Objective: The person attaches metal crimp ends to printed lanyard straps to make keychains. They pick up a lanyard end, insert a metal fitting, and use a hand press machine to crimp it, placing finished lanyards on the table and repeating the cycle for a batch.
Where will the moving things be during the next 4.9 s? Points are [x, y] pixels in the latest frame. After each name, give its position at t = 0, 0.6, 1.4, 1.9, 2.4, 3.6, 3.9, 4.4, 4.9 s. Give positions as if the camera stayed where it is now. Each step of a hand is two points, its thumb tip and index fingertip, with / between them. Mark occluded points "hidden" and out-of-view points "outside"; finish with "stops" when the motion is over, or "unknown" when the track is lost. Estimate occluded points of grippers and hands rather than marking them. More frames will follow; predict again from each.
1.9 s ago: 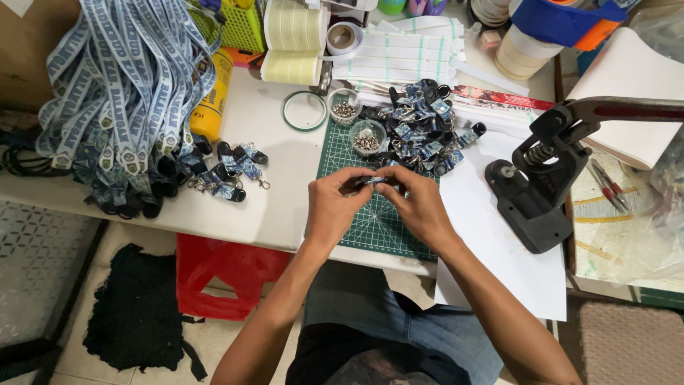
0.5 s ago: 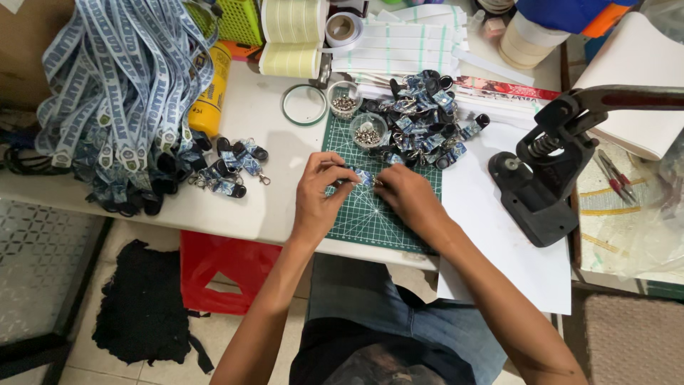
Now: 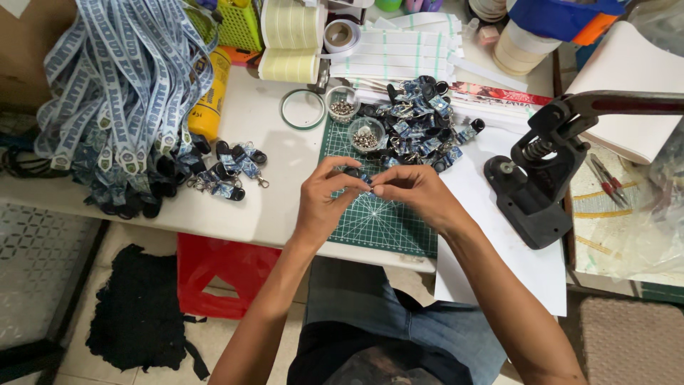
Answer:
blue printed keychain strap with black buckle and metal clasp: [366, 183] [368, 186] [377, 176] [387, 178] [483, 195] [499, 161] [501, 166] [504, 173] [506, 179]
metal lever handle of the hand press: [639, 104] [639, 104] [639, 104] [639, 104] [639, 104] [639, 104] [639, 104] [639, 104] outside
left hand: [362, 190]/[366, 184] [363, 192]/[369, 186] [364, 184]/[366, 174] [369, 184]/[377, 183] [467, 188]/[473, 186] [495, 158]/[496, 154] [498, 165]/[496, 160] [507, 180]/[503, 167] [508, 184]/[503, 170]
right hand: [378, 190]/[374, 187] [381, 195]/[376, 191] [382, 188]/[378, 191] [393, 190]/[389, 188] [486, 212]/[493, 186] [526, 157]/[528, 156] [526, 157]/[523, 155] [560, 158]/[555, 152] outside

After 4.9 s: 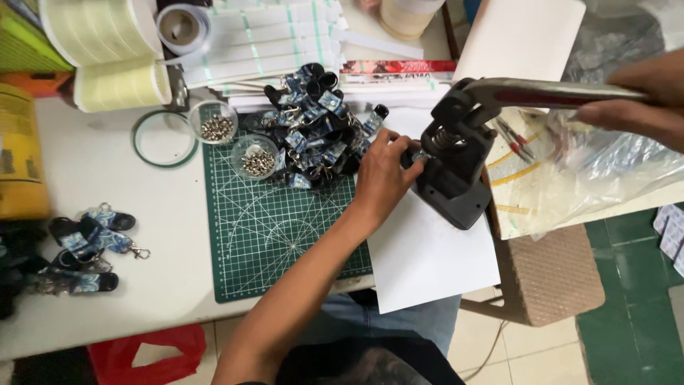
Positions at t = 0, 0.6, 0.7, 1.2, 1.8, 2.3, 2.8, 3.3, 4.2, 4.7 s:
blue printed keychain strap with black buckle and metal clasp: [418, 158] [416, 153] [415, 152] [415, 152] [415, 152] [402, 141] [381, 140] [367, 152] hidden hidden
metal lever handle of the hand press: [598, 96] [567, 140] [558, 141] [517, 156] [539, 118] [571, 78] [559, 76] [555, 71] [523, 64] [523, 64]
left hand: [421, 161]/[414, 147] [532, 179]/[530, 136] [656, 234]/[663, 148] [627, 279]/[630, 200] [400, 131]/[401, 110] [403, 151]/[402, 128] [379, 151]/[377, 126] [348, 146]/[359, 159] [226, 121]/[226, 97] [46, 203]/[29, 189]
right hand: [577, 121]/[593, 125] [548, 157]/[559, 158] [545, 161]/[553, 160] [514, 180]/[517, 177] [548, 140]/[539, 110] [557, 77]/[542, 57] [553, 80]/[544, 60] [550, 82]/[539, 61] [520, 67]/[507, 47] [400, 83]/[393, 56]

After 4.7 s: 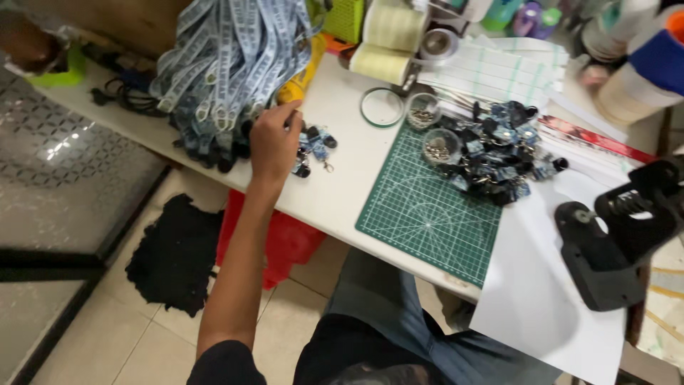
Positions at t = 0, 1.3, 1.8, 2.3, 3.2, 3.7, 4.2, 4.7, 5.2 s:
blue printed keychain strap with black buckle and metal clasp: [317, 151] [382, 162] [403, 167] [430, 171] [436, 187] [440, 184] [405, 166] [410, 176] [399, 168]
left hand: [300, 114]/[298, 102] [381, 173]/[380, 171] [403, 178]/[403, 174] [424, 186]/[424, 179] [428, 196]/[425, 185] [432, 193]/[431, 185] [397, 174]/[395, 169] [403, 179]/[406, 166] [396, 175]/[393, 158]
right hand: [613, 145]/[615, 123] [443, 148]/[442, 149] [442, 178]/[434, 173] [436, 187]/[435, 182] [433, 196]/[433, 192] [443, 193]/[443, 195] [434, 162]/[430, 150] [431, 117]/[435, 117] [427, 119]/[428, 113]

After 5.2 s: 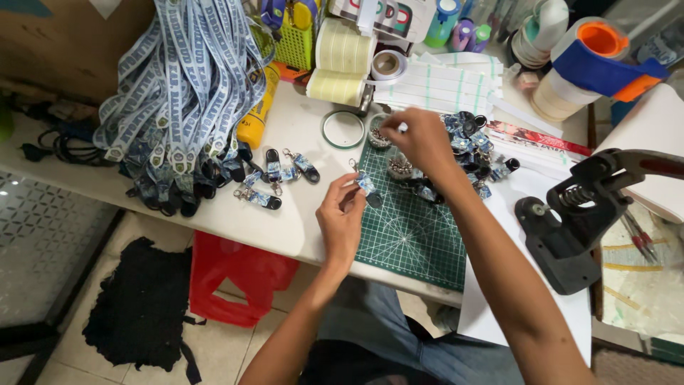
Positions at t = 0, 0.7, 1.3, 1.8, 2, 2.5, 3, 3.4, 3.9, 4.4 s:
blue printed keychain strap with black buckle and metal clasp: [366, 186] [405, 193] [412, 197] [440, 200] [470, 184] [501, 192] [527, 198] [524, 202] [532, 213] [534, 220]
metal lever handle of the hand press: [670, 167] [670, 167] [670, 167] [670, 167] [670, 167] [670, 167] [670, 167] [670, 167] [670, 167] outside
left hand: [363, 193]/[357, 177] [402, 202]/[394, 196] [410, 207]/[402, 204] [434, 205]/[425, 195] [463, 187]/[462, 169] [521, 184]/[527, 180] [525, 198]/[528, 191] [526, 207]/[527, 200] [533, 223]/[531, 208] [536, 229]/[533, 215]
right hand: [384, 134]/[384, 129] [414, 201]/[411, 196] [418, 204]/[415, 197] [452, 209]/[452, 203] [623, 228]/[625, 215] [551, 191]/[551, 173] [550, 201]/[547, 197] [548, 200]/[543, 196] [649, 189]/[638, 175] outside

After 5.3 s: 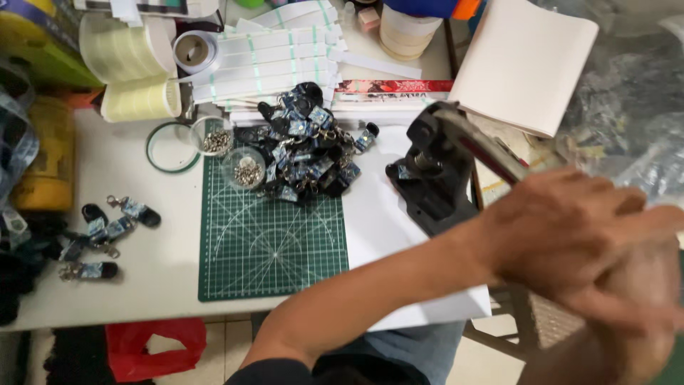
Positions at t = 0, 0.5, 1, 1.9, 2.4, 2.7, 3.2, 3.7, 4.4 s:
blue printed keychain strap with black buckle and metal clasp: [404, 171] [404, 171] [394, 159] [376, 138] [307, 125] hidden hidden hidden hidden
blue printed keychain strap with black buckle and metal clasp: [136, 211] [136, 211] [136, 211] [136, 211] [136, 211] [136, 211] [136, 211] [149, 202] [210, 182]
metal lever handle of the hand press: [508, 166] [499, 190] [533, 137] [537, 88] [528, 78] [535, 70] [531, 70] stops
left hand: [654, 330]/[668, 220] [588, 313]/[626, 281] [411, 130]/[421, 96] [376, 142]/[377, 127] [312, 125]/[305, 102] [219, 96]/[211, 75] [94, 183]/[87, 170] [147, 201]/[150, 185] [223, 197]/[218, 183]
right hand: [528, 210]/[547, 219] [508, 207]/[521, 211] [536, 146]/[568, 153] [535, 72]/[558, 57] [532, 72]/[561, 47] [515, 64]/[535, 44] [330, 138]/[326, 118] [273, 156]/[268, 151] [284, 177]/[287, 172]

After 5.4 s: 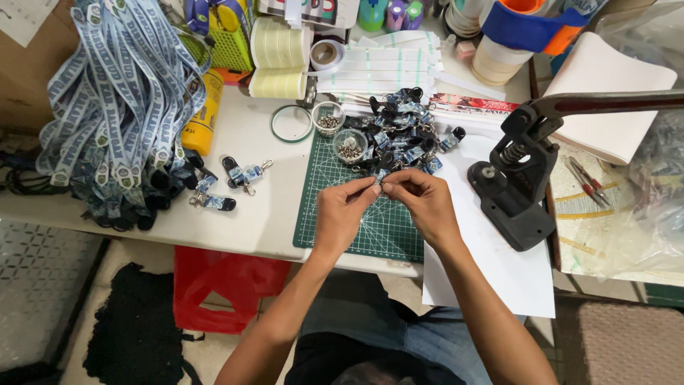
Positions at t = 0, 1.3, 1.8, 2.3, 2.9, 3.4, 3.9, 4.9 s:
blue printed keychain strap with black buckle and metal clasp: [382, 178] [349, 175] [304, 170] [304, 170] [306, 170] [346, 165] [361, 172] [416, 181]
left hand: [377, 190]/[374, 181] [352, 190]/[350, 177] [310, 177]/[318, 175] [307, 179]/[315, 175] [308, 179]/[313, 174] [348, 178]/[350, 170] [359, 182]/[353, 169] [414, 193]/[417, 190]
right hand: [388, 188]/[384, 183] [356, 179]/[359, 160] [340, 122]/[343, 117] [343, 123]/[339, 123] [337, 117]/[337, 113] [366, 180]/[362, 175] [376, 179]/[372, 174] [422, 193]/[418, 195]

